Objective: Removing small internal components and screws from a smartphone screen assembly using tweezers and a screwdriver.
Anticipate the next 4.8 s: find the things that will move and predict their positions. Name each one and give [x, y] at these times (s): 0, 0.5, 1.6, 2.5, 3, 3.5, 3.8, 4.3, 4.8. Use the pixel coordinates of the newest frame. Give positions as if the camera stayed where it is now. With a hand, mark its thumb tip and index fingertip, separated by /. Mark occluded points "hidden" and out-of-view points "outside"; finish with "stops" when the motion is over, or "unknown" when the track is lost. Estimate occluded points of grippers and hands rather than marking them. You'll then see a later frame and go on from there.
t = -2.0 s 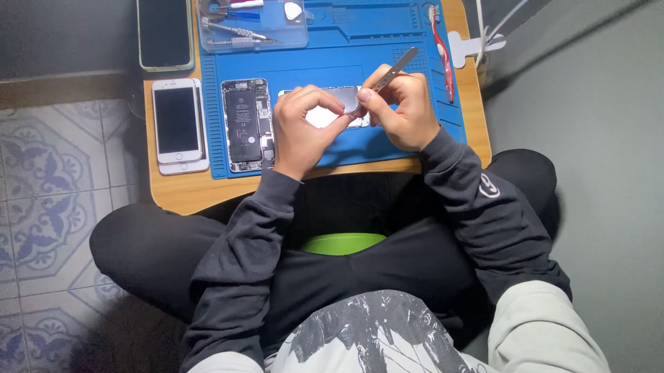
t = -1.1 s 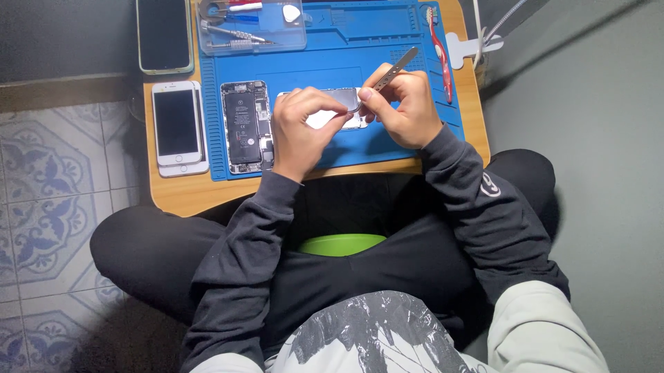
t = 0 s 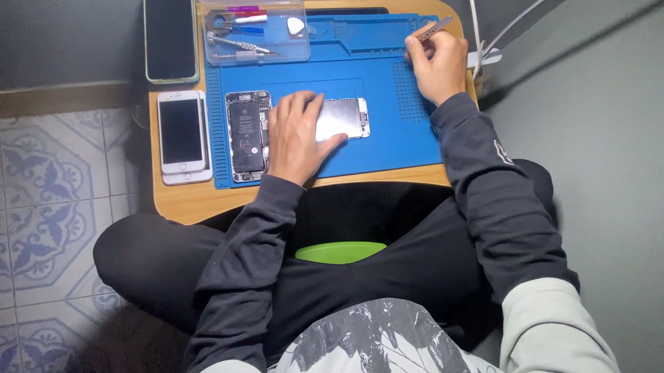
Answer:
metal tweezers: [425, 36] [414, 36] [443, 48] [421, 73] stops
left hand: [344, 134]/[322, 97] [344, 137]/[327, 105] [343, 136]/[326, 102] [345, 143]/[330, 101] [347, 144]/[332, 101] [338, 141]/[343, 95] [349, 115]/[343, 103] [365, 118]/[348, 116] [366, 118]/[348, 122]
right hand: [410, 37]/[408, 44] [397, 41]/[396, 51] [434, 45]/[425, 46] [421, 80]/[422, 62] [417, 78]/[420, 59] [366, 111]/[362, 99] [364, 114]/[365, 109] [367, 121]/[365, 118] [334, 55]/[330, 58]

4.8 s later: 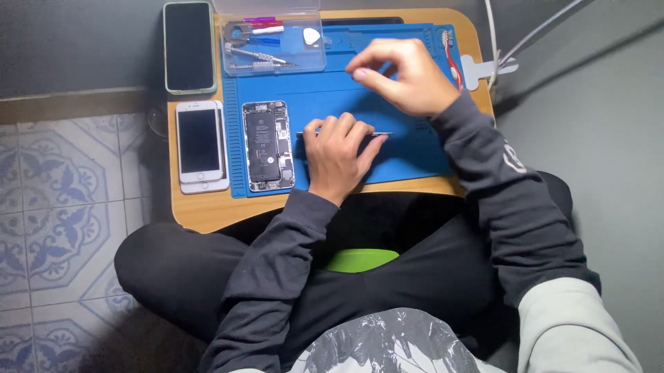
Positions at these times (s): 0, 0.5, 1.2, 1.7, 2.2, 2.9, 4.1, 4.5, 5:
blue-handled screwdriver: [258, 40] [258, 40] [369, 30] [407, 78] [399, 88] [405, 98] [397, 104] [396, 109] [394, 114]
left hand: [385, 132]/[366, 135] [366, 140]/[356, 137] [383, 124]/[367, 124] [391, 124]/[366, 125] [384, 123]/[362, 125] stops
right hand: [354, 70]/[350, 73] [274, 35]/[286, 32] [371, 36]/[375, 26] [402, 82]/[411, 69] [392, 96]/[404, 72] [389, 113]/[418, 79] [383, 113]/[404, 88] [385, 106]/[402, 97] [385, 111]/[396, 98]

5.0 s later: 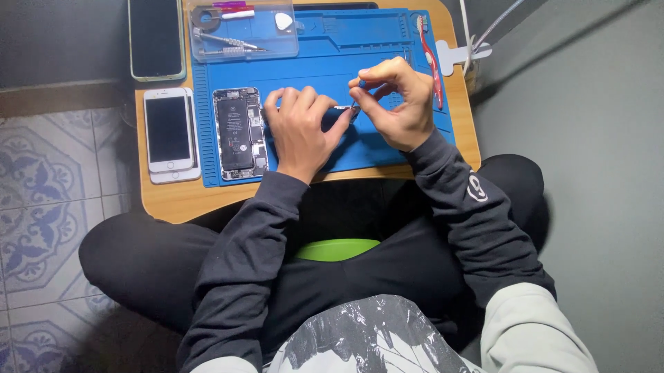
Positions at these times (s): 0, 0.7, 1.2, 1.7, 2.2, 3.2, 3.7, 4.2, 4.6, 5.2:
blue-handled screwdriver: [359, 91] [360, 87] [359, 88] [362, 91] [360, 87] [365, 79] [375, 75] [382, 68] [381, 69] [375, 74]
left hand: [352, 106]/[332, 109] [354, 105]/[332, 109] [354, 106]/[332, 110] [354, 106]/[332, 109] [354, 106]/[332, 110] [353, 105]/[334, 104] [345, 111]/[326, 100] [334, 117]/[324, 78] [334, 121]/[320, 87] [331, 117]/[327, 109]
right hand: [353, 90]/[363, 76] [361, 81]/[358, 71] [362, 84]/[356, 71] [355, 86]/[354, 75] [359, 83]/[355, 67] [364, 80]/[367, 46] [374, 73]/[381, 41] [379, 69]/[389, 36] [379, 67]/[390, 36] [372, 73]/[379, 44]

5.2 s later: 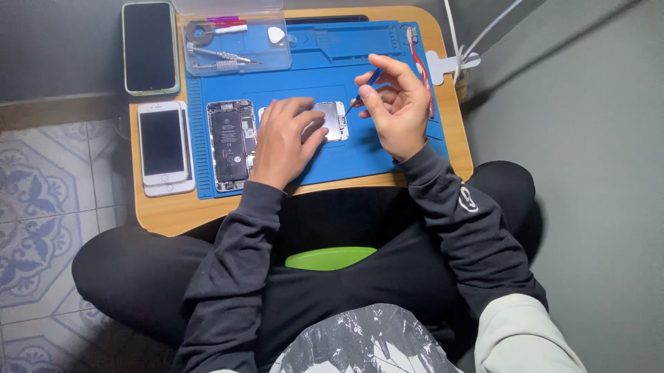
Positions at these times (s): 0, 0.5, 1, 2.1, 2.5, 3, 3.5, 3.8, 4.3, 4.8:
metal tweezers: [389, 80] [389, 80] [389, 80] [389, 80] [389, 80] [389, 80] [400, 74] [391, 76] [370, 80] [379, 86]
blue-handled screwdriver: [365, 88] [354, 98] [354, 98] [267, 49] [227, 34] [221, 40] stops
left hand: [325, 129]/[320, 120] [335, 124]/[336, 125] [337, 125]/[336, 131] [324, 128]/[321, 131] [314, 116]/[313, 120] [316, 121]/[317, 122] [316, 120]/[318, 116] [318, 122]/[320, 118] [320, 122]/[323, 126] [322, 124]/[325, 126]
right hand: [363, 86]/[370, 59] [352, 97]/[360, 69] [352, 98]/[359, 70] [284, 53]/[279, 51] [237, 41]/[232, 38] [279, 40]/[278, 40] [400, 86]/[405, 78] [397, 87]/[393, 84] [377, 83]/[368, 72] [370, 95]/[375, 95]

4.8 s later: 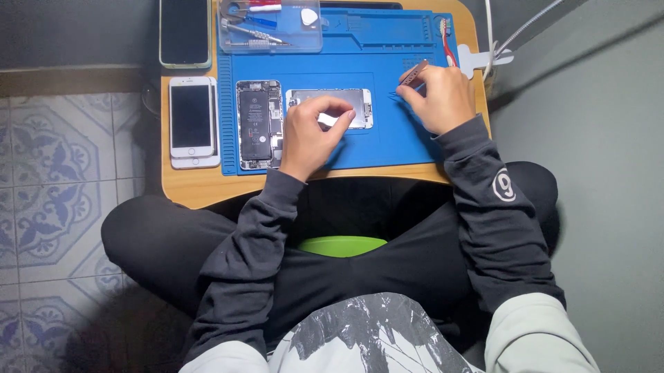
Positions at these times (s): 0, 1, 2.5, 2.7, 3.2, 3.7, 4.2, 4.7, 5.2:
metal tweezers: [411, 77] [396, 81] [393, 83] [393, 83] [393, 84] [393, 84] [441, 33] [426, 29] [421, 29]
right hand: [398, 86]/[403, 86] [383, 89]/[375, 94] [377, 88]/[370, 95] [377, 87]/[369, 96] [377, 88]/[369, 96] [378, 87]/[369, 96] [426, 36]/[420, 44] [414, 35]/[410, 44] [411, 36]/[410, 40]

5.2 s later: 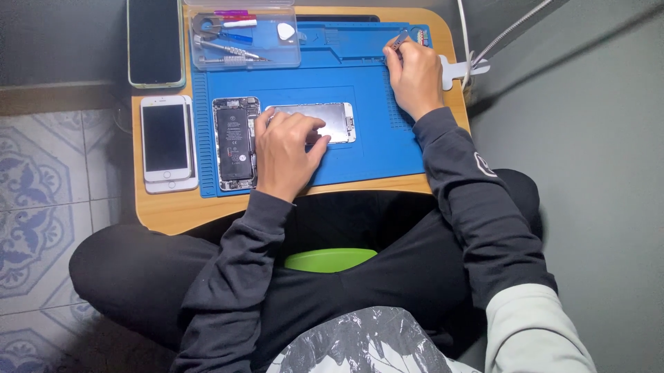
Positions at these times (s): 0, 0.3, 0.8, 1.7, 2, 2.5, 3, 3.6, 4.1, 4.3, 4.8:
metal tweezers: [397, 44] [396, 44] [395, 42] [397, 43] [426, 62] [418, 69] [412, 79] [410, 83] [408, 88] stops
white phone screen assembly with metal backplate: [311, 123] [311, 123] [311, 123] [311, 123] [311, 123] [310, 124] [316, 127] [317, 130] [319, 117] [322, 110] [331, 101]
left hand: [327, 134]/[320, 128] [327, 134]/[321, 128] [328, 134]/[321, 128] [324, 141]/[314, 127] [306, 144]/[296, 114] [310, 142]/[300, 118] [310, 148]/[302, 121] [306, 154]/[297, 131] [311, 129]/[299, 128] [324, 124]/[306, 129] [346, 154]/[339, 124]
right hand: [388, 49]/[387, 53] [388, 49]/[387, 53] [390, 48]/[389, 54] [390, 47]/[390, 52] [420, 59]/[413, 56] [426, 72]/[420, 60] [411, 86]/[410, 70] [384, 86]/[389, 74] [349, 100]/[362, 112] [341, 104]/[345, 119] [343, 108]/[347, 124]

